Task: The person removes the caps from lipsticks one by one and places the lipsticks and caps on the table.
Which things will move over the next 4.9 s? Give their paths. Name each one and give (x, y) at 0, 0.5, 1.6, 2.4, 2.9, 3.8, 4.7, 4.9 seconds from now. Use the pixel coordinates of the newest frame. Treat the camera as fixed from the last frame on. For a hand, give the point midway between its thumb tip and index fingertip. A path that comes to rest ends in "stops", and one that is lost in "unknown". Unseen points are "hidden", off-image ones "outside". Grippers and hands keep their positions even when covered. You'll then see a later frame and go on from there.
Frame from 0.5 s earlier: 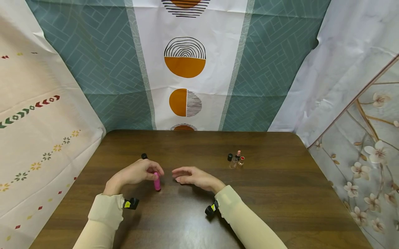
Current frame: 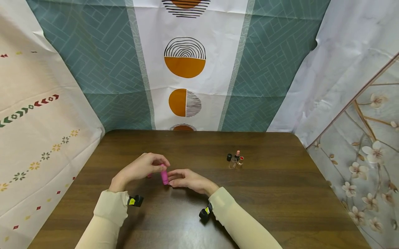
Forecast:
pink lipstick body: (166, 182) (173, 178) (186, 167) (193, 169) (194, 169) (196, 163) (228, 147) (233, 147)
pink lipstick cap: (164, 174) (171, 169) (185, 159) (191, 159) (191, 159) (187, 149) (206, 155) (213, 157)
left hand: (166, 169) (172, 161) (187, 152) (192, 151) (192, 152) (187, 143) (208, 149) (216, 151)
right hand: (166, 179) (169, 174) (182, 165) (188, 164) (189, 166) (194, 166) (225, 149) (230, 150)

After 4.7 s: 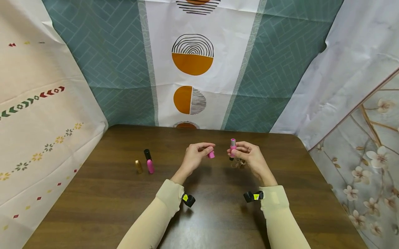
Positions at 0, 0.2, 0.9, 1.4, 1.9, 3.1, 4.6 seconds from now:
pink lipstick body: (233, 147) (238, 147) (250, 155) (250, 167) (248, 170) stops
pink lipstick cap: (211, 154) (218, 156) (235, 164) (238, 168) (237, 170) stops
left hand: (212, 147) (220, 150) (238, 158) (241, 163) (240, 168) (241, 171) (210, 144)
right hand: (229, 148) (234, 149) (246, 159) (247, 169) (245, 173) (243, 174) (235, 153)

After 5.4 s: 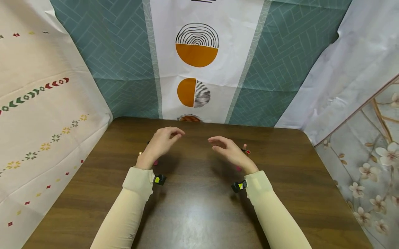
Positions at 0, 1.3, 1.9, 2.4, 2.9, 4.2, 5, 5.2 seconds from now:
black and gold lipstick body: (152, 151) (152, 151) hidden hidden (153, 148) (185, 139) (199, 141) (201, 142)
black lipstick cap: (151, 145) (151, 145) (151, 145) (150, 144) (149, 139) (182, 129) (198, 133) (200, 134)
left hand: (181, 135) (157, 140) (158, 144) (154, 145) (153, 139) (186, 128) (201, 127) (203, 128)
right hand: (208, 144) (191, 148) (188, 150) (184, 152) (180, 151) (182, 138) (195, 139) (198, 139)

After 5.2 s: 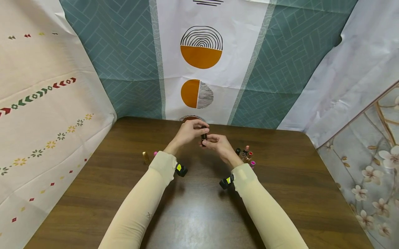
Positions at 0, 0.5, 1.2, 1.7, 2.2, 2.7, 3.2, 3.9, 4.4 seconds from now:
black and gold lipstick body: (204, 142) (205, 144) (206, 145) (208, 147) (211, 145) (221, 141) (229, 137) (229, 139) (227, 143)
black lipstick cap: (204, 134) (205, 136) (205, 138) (206, 138) (202, 128) (207, 134) (214, 137) (218, 140) (218, 144)
left hand: (206, 128) (208, 130) (209, 131) (208, 130) (204, 119) (211, 128) (218, 130) (222, 135) (221, 142)
right hand: (201, 140) (202, 142) (203, 144) (204, 145) (209, 148) (218, 142) (226, 138) (226, 141) (224, 146)

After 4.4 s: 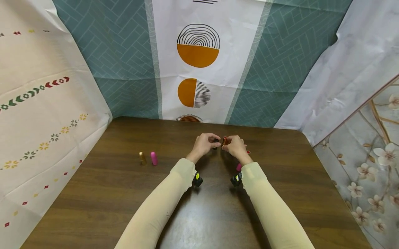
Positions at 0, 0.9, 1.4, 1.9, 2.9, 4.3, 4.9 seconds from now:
left hand: (219, 142) (217, 147) (216, 138) (210, 136) (189, 134) (164, 156) (158, 161)
right hand: (221, 146) (220, 150) (221, 134) (220, 132) (205, 142) (190, 155) (184, 159)

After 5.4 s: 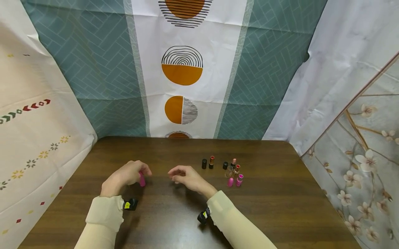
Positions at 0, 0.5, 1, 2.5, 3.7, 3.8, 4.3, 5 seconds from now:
pink lipstick body: (143, 183) (145, 183) (158, 180) (176, 176) (202, 176) (205, 174) (214, 166) (215, 166)
pink lipstick cap: (141, 176) (143, 175) (155, 173) (176, 168) (198, 161) (197, 159) (201, 160) (201, 165)
left hand: (143, 180) (143, 174) (156, 169) (178, 158) (200, 156) (199, 153) (203, 156) (204, 162)
right hand: (168, 177) (163, 180) (163, 176) (172, 171) (199, 177) (202, 177) (210, 169) (212, 169)

